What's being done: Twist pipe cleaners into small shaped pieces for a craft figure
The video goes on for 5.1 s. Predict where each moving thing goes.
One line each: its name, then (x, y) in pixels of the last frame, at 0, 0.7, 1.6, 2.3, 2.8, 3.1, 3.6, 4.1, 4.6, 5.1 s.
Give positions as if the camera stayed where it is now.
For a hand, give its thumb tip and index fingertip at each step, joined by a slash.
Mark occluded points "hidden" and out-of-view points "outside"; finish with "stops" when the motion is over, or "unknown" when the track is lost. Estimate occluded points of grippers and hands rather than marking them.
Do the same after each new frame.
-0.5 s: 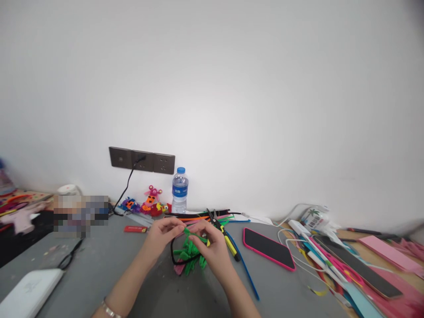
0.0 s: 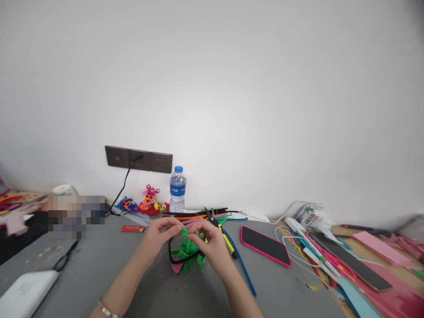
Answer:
short green pipe cleaner piece: (185, 231) (185, 232) (186, 232) (186, 233) (186, 233) (184, 230) (195, 222) (193, 223) (186, 225) (187, 225)
left hand: (181, 225)/(182, 228) (183, 226)/(183, 229) (185, 227)/(184, 229) (186, 227)/(185, 231) (186, 228)/(186, 230) (183, 226)/(184, 227) (156, 223)/(156, 224) (163, 223)/(164, 222) (188, 226)/(184, 231) (187, 225)/(181, 235)
right hand: (190, 234)/(190, 235) (189, 235)/(190, 237) (189, 234)/(190, 236) (187, 236)/(189, 239) (187, 237)/(188, 240) (188, 232)/(189, 235) (195, 224)/(197, 226) (194, 225)/(195, 228) (189, 229)/(189, 231) (193, 226)/(194, 226)

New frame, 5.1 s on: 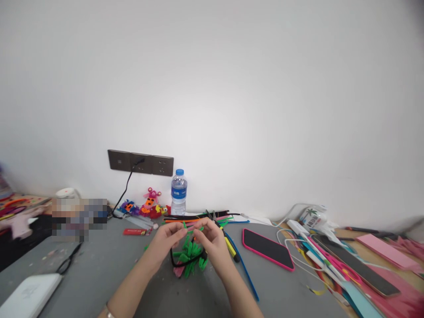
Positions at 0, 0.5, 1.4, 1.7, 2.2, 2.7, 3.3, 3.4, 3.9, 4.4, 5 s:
left hand: (188, 228)/(183, 237) (194, 237)/(187, 246) (188, 229)/(187, 225) (187, 230)/(188, 227) (187, 233)/(190, 230) (188, 234)/(192, 235) (187, 225)/(186, 222) (186, 225)/(184, 225) (187, 225)/(182, 227) (187, 226)/(182, 230) (189, 228)/(180, 234)
right hand: (194, 229)/(195, 229) (197, 227)/(196, 229) (198, 225)/(200, 226) (194, 230)/(196, 231) (195, 230)/(196, 230) (196, 230)/(197, 227) (189, 234)/(194, 239) (186, 236)/(192, 241) (189, 234)/(193, 237) (189, 234)/(192, 237) (194, 230)/(192, 233)

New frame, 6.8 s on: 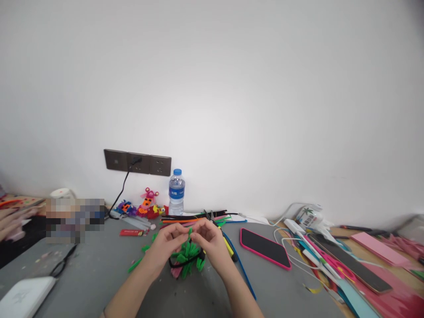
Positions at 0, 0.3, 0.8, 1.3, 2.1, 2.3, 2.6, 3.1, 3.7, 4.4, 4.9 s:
left hand: (190, 231)/(187, 236) (190, 232)/(184, 236) (191, 233)/(184, 236) (190, 233)/(179, 238) (190, 241)/(178, 240) (189, 235)/(183, 238) (189, 235)/(185, 235) (191, 238)/(189, 234) (191, 236)/(190, 236) (190, 235)/(188, 236) (189, 233)/(184, 239)
right hand: (190, 233)/(193, 232) (190, 234)/(189, 230) (190, 235)/(189, 235) (186, 240)/(187, 237) (185, 247)/(184, 237) (187, 240)/(188, 235) (192, 234)/(189, 231) (194, 232)/(193, 234) (195, 230)/(195, 234) (195, 229)/(196, 234) (193, 230)/(192, 233)

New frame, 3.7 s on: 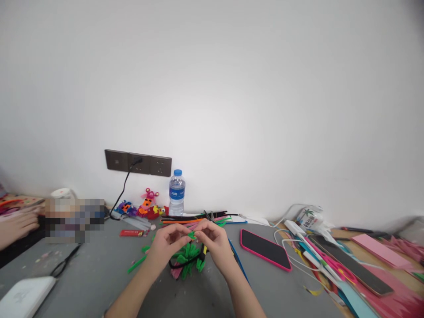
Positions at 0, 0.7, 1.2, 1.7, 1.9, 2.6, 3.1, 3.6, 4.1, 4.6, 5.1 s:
left hand: (191, 237)/(190, 236) (191, 236)/(188, 237) (189, 233)/(184, 240) (192, 236)/(182, 245) (192, 233)/(188, 239) (191, 233)/(188, 236) (189, 234)/(187, 235) (187, 229)/(184, 231) (187, 234)/(188, 238) (188, 236)/(190, 232) (187, 235)/(189, 233)

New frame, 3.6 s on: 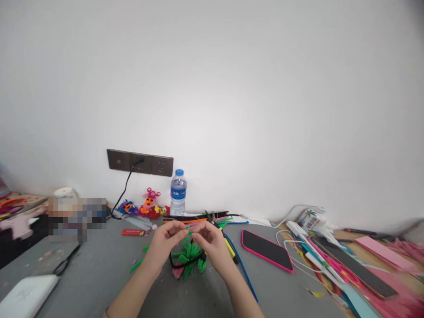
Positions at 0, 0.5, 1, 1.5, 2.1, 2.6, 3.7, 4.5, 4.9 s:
short green pipe cleaner piece: (189, 230) (191, 234) (192, 233) (191, 233) (192, 235) (191, 236) (193, 237) stops
left hand: (189, 229)/(185, 231) (189, 234)/(189, 238) (189, 236)/(191, 232) (189, 235)/(190, 233) (189, 235)/(191, 236) (187, 233)/(190, 237) (189, 239)/(193, 241) stops

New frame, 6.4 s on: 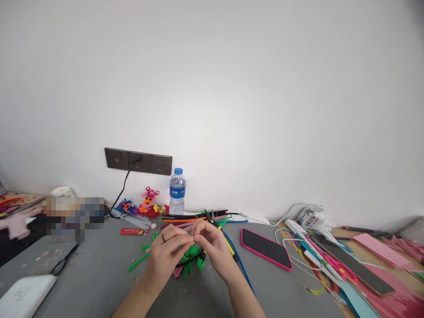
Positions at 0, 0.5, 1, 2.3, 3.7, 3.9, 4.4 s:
short green pipe cleaner piece: (193, 238) (193, 237) (194, 237) (194, 237) (189, 229) stops
left hand: (191, 239)/(194, 243) (190, 238)/(194, 241) (191, 239)/(193, 242) (192, 238)/(194, 242) (185, 229)/(185, 231) (185, 229)/(187, 230) (188, 231)/(188, 237)
right hand: (195, 235)/(196, 239) (195, 234)/(196, 237) (196, 232)/(196, 238) (196, 234)/(196, 239) (195, 226)/(193, 223) (191, 231)/(188, 228) (191, 232)/(192, 234)

